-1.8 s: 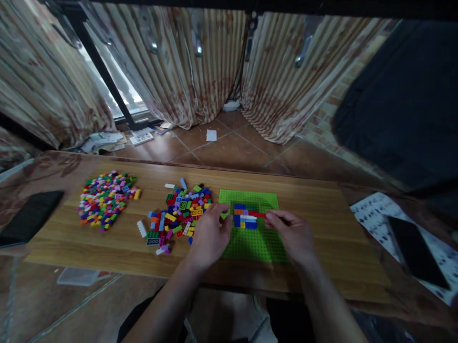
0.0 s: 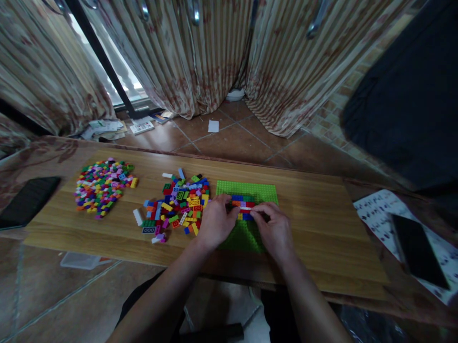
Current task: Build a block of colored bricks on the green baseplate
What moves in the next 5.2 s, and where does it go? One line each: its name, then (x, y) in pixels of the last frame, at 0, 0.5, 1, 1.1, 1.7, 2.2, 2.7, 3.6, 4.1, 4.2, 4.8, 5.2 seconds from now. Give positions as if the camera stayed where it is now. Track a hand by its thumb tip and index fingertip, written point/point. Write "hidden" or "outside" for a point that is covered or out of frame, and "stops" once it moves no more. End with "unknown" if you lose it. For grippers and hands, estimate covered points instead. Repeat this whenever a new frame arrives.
small orange brick: hidden hidden hidden hidden hidden hidden hidden hidden hidden (245, 202) (277, 201) (268, 207)
left hand: (236, 207)/(234, 203) (237, 207)/(232, 199) (236, 207)/(233, 198) (234, 205)/(233, 199) (232, 206)/(240, 199) (252, 215)/(260, 213) (266, 235)/(279, 231) (232, 224)/(249, 229) (237, 228)/(252, 230) (240, 223)/(252, 223) (174, 220)/(172, 219) (166, 221)/(168, 218)
right hand: (253, 211)/(251, 214) (254, 207)/(253, 209) (254, 206)/(254, 209) (261, 203)/(258, 208) (260, 208)/(256, 206) (266, 200)/(263, 197) unknown

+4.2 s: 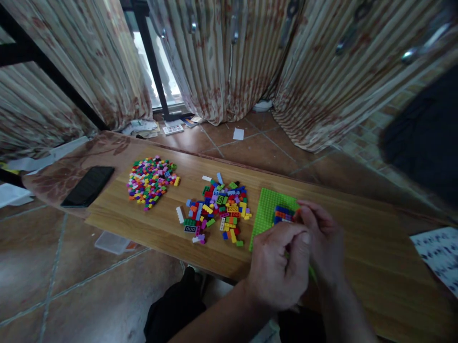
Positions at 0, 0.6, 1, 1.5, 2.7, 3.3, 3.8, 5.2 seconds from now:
small orange brick: (296, 215) (329, 220) (315, 225) (305, 229) (303, 233) (300, 231) stops
small lime green brick: hidden (212, 221) (218, 221) (226, 221) hidden hidden hidden hidden
left hand: (310, 239)/(320, 241) (217, 222)/(213, 220) (208, 221)/(207, 218) (232, 219)/(233, 214) (282, 237)/(287, 226) (287, 253)/(296, 231) (284, 251)/(289, 235) (289, 247)/(291, 230)
right hand: (302, 209)/(294, 206) (326, 224)/(317, 216) (311, 230)/(308, 226) (306, 232)/(300, 228) (305, 236)/(298, 230) (302, 234)/(295, 227) (302, 234)/(296, 230) (300, 233)/(292, 235)

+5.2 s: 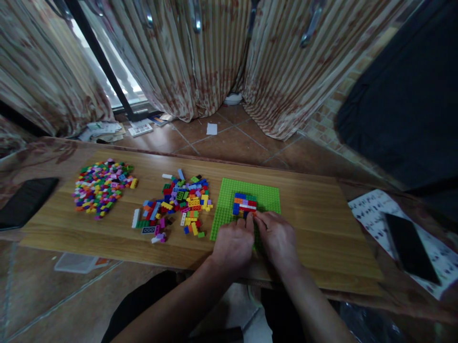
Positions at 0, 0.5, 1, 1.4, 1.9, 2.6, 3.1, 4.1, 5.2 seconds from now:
small orange brick: (254, 214) (253, 213) (270, 218) (270, 218) (267, 217) (254, 216) (252, 215) stops
small lime green brick: hidden hidden hidden (229, 220) (226, 205) (227, 206) (228, 209) (229, 209) (233, 209)
left hand: (246, 231)/(249, 215) (246, 238)/(249, 214) (234, 229)/(238, 211) (235, 221)/(239, 215) (230, 208)/(234, 207) (232, 209)/(235, 209) (233, 211)/(237, 209) (232, 212)/(237, 209) (236, 215)/(238, 208)
right hand: (255, 216)/(251, 220) (260, 214)/(254, 212) (271, 211)/(268, 208) (267, 221)/(267, 218) (263, 218)/(258, 212) (254, 216)/(254, 217) (253, 213)/(253, 216) (252, 217)/(249, 215) (257, 216)/(253, 204)

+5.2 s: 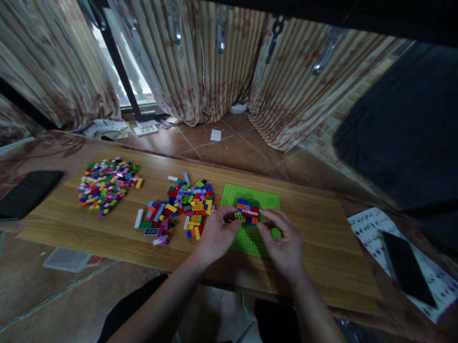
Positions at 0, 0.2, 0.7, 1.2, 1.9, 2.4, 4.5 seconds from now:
small lime green brick: (238, 216) (245, 221) (245, 232) (293, 211) (289, 220) (305, 252) hidden
left hand: (241, 222)/(242, 216) (244, 225)/(250, 219) (243, 226)/(250, 219) (230, 213)/(234, 205) (233, 245)/(231, 224) (241, 266)/(233, 242) unknown
right hand: (262, 224)/(258, 213) (248, 230)/(246, 213) (249, 230)/(246, 220) (291, 212)/(297, 204) (288, 221)/(289, 213) (307, 255)/(304, 243) (187, 244)/(187, 238)

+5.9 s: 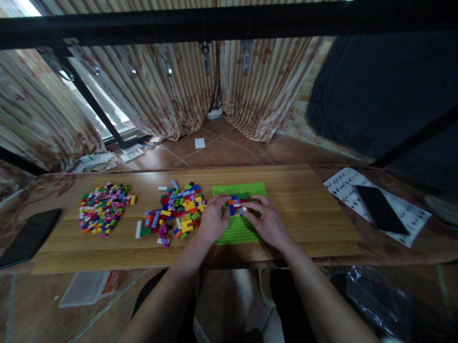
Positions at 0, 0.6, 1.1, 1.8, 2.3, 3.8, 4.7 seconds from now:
left hand: (226, 208)/(233, 200) (237, 215)/(240, 204) (239, 211)/(241, 204) (237, 211)/(239, 202) (237, 211)/(240, 204) (235, 215)/(240, 211) (236, 214)/(239, 213)

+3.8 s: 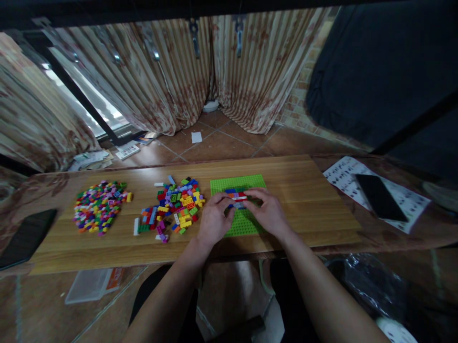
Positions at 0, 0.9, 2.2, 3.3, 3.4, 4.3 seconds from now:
light blue brick: (239, 205) (239, 206) (233, 215) stops
left hand: (234, 208)/(238, 204) (234, 208)/(238, 206) (233, 208)/(233, 199) (221, 207)/(223, 198) (226, 207)/(227, 198) (231, 206)/(231, 199)
right hand: (244, 202)/(241, 195) (242, 202)/(242, 193) (240, 203)/(234, 196) (228, 202)/(223, 196) (233, 201)/(228, 196) (237, 201)/(234, 195)

